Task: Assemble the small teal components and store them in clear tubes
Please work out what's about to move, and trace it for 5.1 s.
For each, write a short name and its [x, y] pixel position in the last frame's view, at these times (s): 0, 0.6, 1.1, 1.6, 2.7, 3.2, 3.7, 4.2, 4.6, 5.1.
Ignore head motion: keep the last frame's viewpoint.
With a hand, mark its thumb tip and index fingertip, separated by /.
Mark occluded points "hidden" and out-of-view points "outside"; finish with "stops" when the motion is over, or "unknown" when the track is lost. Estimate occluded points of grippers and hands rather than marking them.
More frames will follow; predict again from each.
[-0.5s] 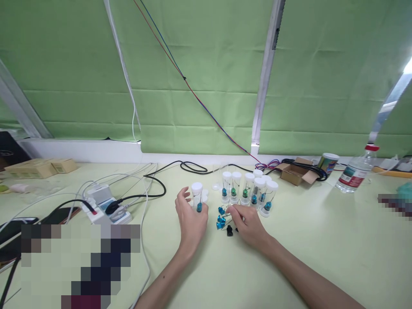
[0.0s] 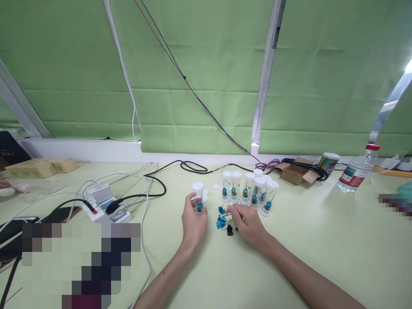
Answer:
clear tube with teal component: [200, 201] [220, 202] [228, 209] [229, 211] [219, 210] stops
white tube cap: [198, 185] [232, 190] [243, 203] [241, 203] [241, 196] hidden hidden hidden hidden hidden
left hand: [204, 207]/[197, 194] [219, 207]/[220, 196] [224, 214]/[229, 197] [223, 215]/[230, 201] [213, 216]/[214, 216] [213, 215]/[213, 217] [211, 213]/[211, 215] [210, 216]/[212, 215] stops
right hand: [230, 207]/[234, 223] [241, 199]/[235, 194] [244, 194]/[237, 199] [240, 193]/[240, 204] [239, 198]/[235, 196] [235, 209]/[235, 210] [238, 202]/[236, 205] [239, 200]/[236, 201] [243, 197]/[240, 199] [233, 207]/[230, 211]

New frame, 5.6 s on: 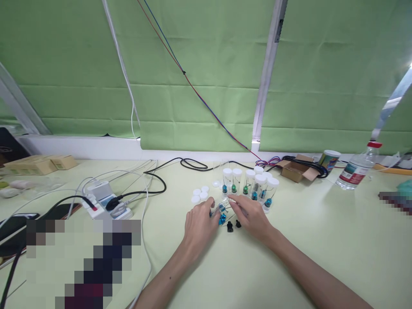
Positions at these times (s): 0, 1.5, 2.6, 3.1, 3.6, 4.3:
clear tube with teal component: [220, 207] [227, 215] [230, 217] hidden hidden [227, 212]
left hand: [214, 211]/[215, 212] [229, 218]/[230, 207] [227, 221]/[229, 210] [227, 219]/[229, 209] [228, 221]/[230, 211] [231, 213]/[231, 202]
right hand: [233, 204]/[226, 198] [234, 201]/[229, 210] [235, 203]/[232, 214] [234, 201]/[233, 213] [233, 203]/[234, 215] [235, 199]/[232, 195]

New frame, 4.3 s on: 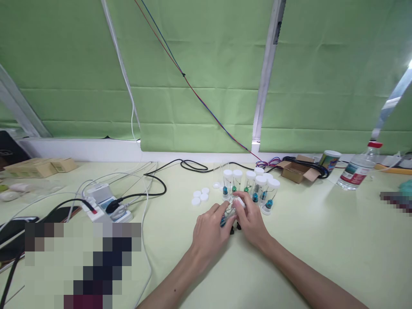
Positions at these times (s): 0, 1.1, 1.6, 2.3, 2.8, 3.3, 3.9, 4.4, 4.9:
clear tube with teal component: [228, 214] [228, 214] [233, 202] [251, 187] [251, 201] [261, 205] stops
white tube cap: [239, 202] [238, 202] [246, 190] [256, 171] [256, 183] [263, 187] [263, 189] [265, 186] [265, 186]
left hand: [232, 215]/[232, 204] [231, 214]/[232, 204] [236, 218]/[227, 196] [247, 237]/[251, 244] [246, 235]/[248, 246] [245, 236]/[248, 247] [245, 236]/[247, 249] [237, 224]/[236, 244] [213, 193]/[214, 191]
right hand: [236, 200]/[232, 196] [233, 204]/[229, 199] [240, 193]/[241, 185] [250, 177]/[249, 170] [254, 188]/[248, 182] [266, 194]/[256, 190] [267, 193]/[253, 192] [223, 207]/[223, 215] [226, 210]/[228, 221]

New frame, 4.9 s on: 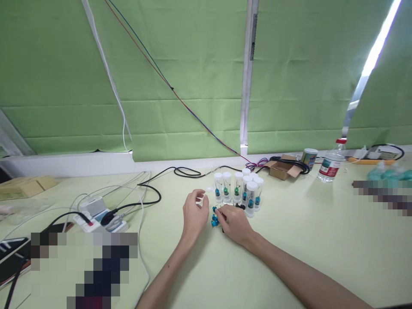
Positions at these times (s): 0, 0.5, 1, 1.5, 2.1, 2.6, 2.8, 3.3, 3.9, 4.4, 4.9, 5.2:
empty clear tube: hidden hidden hidden hidden hidden [221, 162] [222, 161] [211, 185] [211, 198] [209, 198] [207, 202] [208, 198]
left hand: [206, 196]/[207, 195] [206, 174]/[209, 166] [219, 166]/[222, 170] [222, 167]/[220, 170] [224, 170]/[224, 173] [221, 156]/[223, 158] [213, 149]/[215, 152] [187, 174]/[188, 174] [206, 192]/[209, 191] [216, 192]/[209, 187] [206, 189]/[201, 189] [210, 197]/[205, 194]
right hand: [219, 212]/[221, 221] [218, 213]/[221, 224] [218, 214]/[223, 225] [218, 214]/[222, 225] [218, 214]/[223, 225] [218, 214]/[223, 225] [217, 214]/[223, 225] [224, 202]/[223, 212] [218, 215]/[216, 201] [220, 208]/[220, 198] [226, 201]/[223, 200] [226, 204]/[223, 202]

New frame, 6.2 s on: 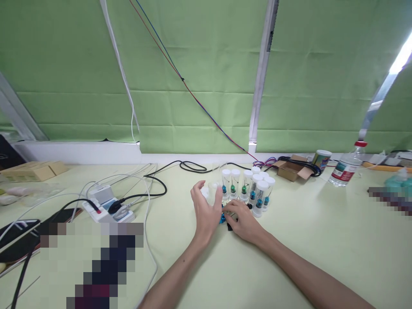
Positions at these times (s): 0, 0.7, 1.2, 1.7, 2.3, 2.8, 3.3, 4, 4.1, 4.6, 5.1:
small teal component with needle: [223, 219] hidden hidden [224, 211] [225, 213] [226, 215] [227, 212] [227, 204] [226, 203] [226, 200] [225, 208]
left hand: [219, 189]/[208, 182] [238, 208]/[242, 205] [236, 212]/[241, 210] [224, 214]/[229, 212] [221, 216]/[226, 218] [225, 217]/[228, 217] [225, 216]/[227, 218] [226, 207]/[230, 208] [226, 206]/[230, 206] [227, 203]/[229, 202] [229, 209]/[233, 208]
right hand: [227, 214]/[219, 214] [233, 215]/[230, 221] [234, 216]/[230, 220] [231, 213]/[228, 217] [231, 211]/[229, 215] [231, 210]/[230, 214] [231, 206]/[230, 211] [233, 199]/[232, 205] [233, 201]/[232, 206] [228, 216]/[226, 222] [234, 203]/[231, 208]

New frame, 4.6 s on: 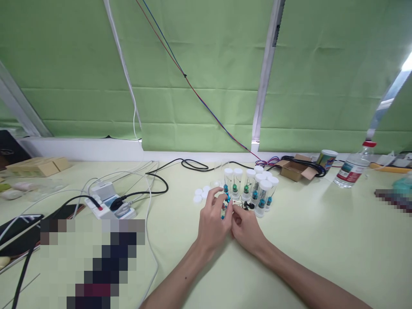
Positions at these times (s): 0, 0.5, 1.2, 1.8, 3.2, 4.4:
small teal component with needle: [228, 199] [227, 208] [224, 212] [225, 214] [229, 216] [229, 218]
left hand: [229, 202]/[230, 201] [231, 209]/[234, 208] [228, 213]/[230, 214] [230, 215]/[233, 216] [231, 207]/[230, 215] [231, 208]/[232, 218]
right hand: [229, 215]/[228, 221] [236, 202]/[232, 207] [237, 208]/[232, 198] [237, 207]/[231, 201] [240, 207]/[233, 205] [239, 205]/[236, 208]

